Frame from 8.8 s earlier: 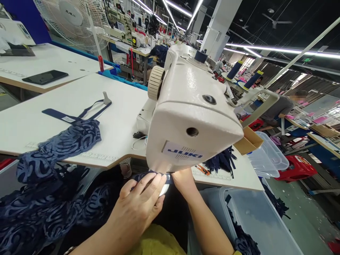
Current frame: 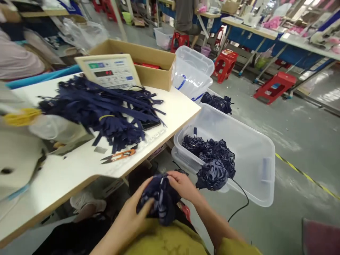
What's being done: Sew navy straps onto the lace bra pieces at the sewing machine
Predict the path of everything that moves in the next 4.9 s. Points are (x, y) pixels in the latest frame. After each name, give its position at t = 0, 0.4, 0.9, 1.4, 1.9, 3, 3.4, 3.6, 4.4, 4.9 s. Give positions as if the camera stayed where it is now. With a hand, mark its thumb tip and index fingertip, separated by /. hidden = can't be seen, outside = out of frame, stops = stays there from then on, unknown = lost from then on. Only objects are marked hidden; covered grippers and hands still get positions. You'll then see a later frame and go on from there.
navy lace bra piece: (158, 197) (152, 200) outside hidden (113, 250) hidden hidden hidden hidden hidden
left hand: (150, 201)/(148, 182) (118, 226)/(116, 222) outside unknown
right hand: (171, 175)/(165, 176) (178, 164)/(174, 160) outside/(48, 254) unknown

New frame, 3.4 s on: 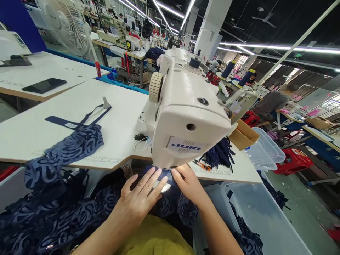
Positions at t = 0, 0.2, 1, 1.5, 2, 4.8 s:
left hand: (159, 193)/(166, 180) (161, 192)/(167, 179) (160, 191)/(165, 177) (158, 191)/(162, 176) (164, 192)/(166, 177) (152, 191)/(169, 178)
right hand: (174, 171)/(169, 174) (174, 169)/(170, 174) (175, 169)/(173, 178) (173, 169)/(170, 176) (179, 182)/(177, 182) (221, 149)/(219, 148)

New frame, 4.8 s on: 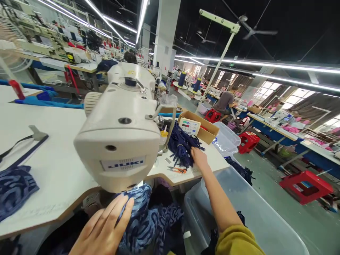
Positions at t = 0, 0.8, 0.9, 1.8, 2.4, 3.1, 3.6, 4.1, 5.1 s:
navy lace bra piece: (142, 220) (144, 223) (139, 227) (146, 216) (147, 215) (147, 215) (145, 215) (145, 216) (147, 214)
navy strap: (192, 150) (150, 181) (148, 184) hidden hidden hidden hidden hidden hidden
left hand: (115, 227)/(136, 202) (121, 233)/(139, 215) (112, 243)/(135, 214) (131, 220)/(144, 206) (136, 214)/(140, 200) (138, 210)/(140, 197) (137, 211)/(136, 198) (136, 213)/(137, 200) (137, 209)/(139, 195)
right hand: (191, 151)/(190, 150) (147, 179)/(149, 180) (145, 183)/(147, 184) (145, 183)/(144, 187) (141, 182)/(139, 189) (138, 180)/(128, 182) (137, 180)/(129, 175) (137, 180)/(128, 176) (138, 177)/(130, 171)

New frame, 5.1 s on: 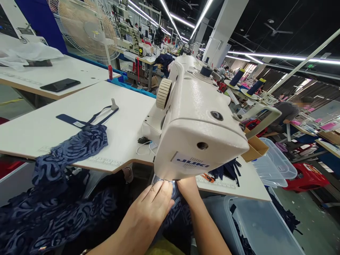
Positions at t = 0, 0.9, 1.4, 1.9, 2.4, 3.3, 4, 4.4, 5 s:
navy lace bra piece: (177, 207) (166, 194) (168, 205) (171, 219) (164, 225) (160, 219) (159, 221) (158, 223) (153, 224)
navy strap: hidden hidden (186, 176) (176, 188) (163, 206) (167, 214) (174, 200) (188, 214) (185, 208)
right hand: (174, 166)/(169, 157) (172, 163)/(169, 164) (243, 158)/(243, 162) (188, 195)/(187, 192) (164, 213)/(164, 212) (167, 213)/(164, 215) (174, 223)/(166, 211) (173, 214)/(172, 218) (171, 213)/(170, 215)

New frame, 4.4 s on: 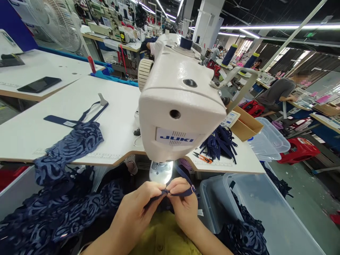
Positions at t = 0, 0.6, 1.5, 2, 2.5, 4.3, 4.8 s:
navy lace bra piece: (158, 200) (153, 202) (166, 186) (168, 184) (169, 184) (163, 177) (139, 194)
navy strap: (185, 190) (182, 186) (168, 167) (168, 167) (169, 167) hidden hidden
left hand: (159, 197)/(162, 198) (159, 197)/(159, 199) (154, 190)/(169, 179) (161, 184)/(168, 176) (161, 184)/(167, 173) (160, 181)/(167, 171) unknown
right hand: (171, 192)/(171, 195) (170, 192)/(168, 193) (171, 163)/(170, 159) (170, 155)/(163, 155) (169, 154)/(162, 148) (165, 170)/(163, 166) (139, 203)/(142, 199)

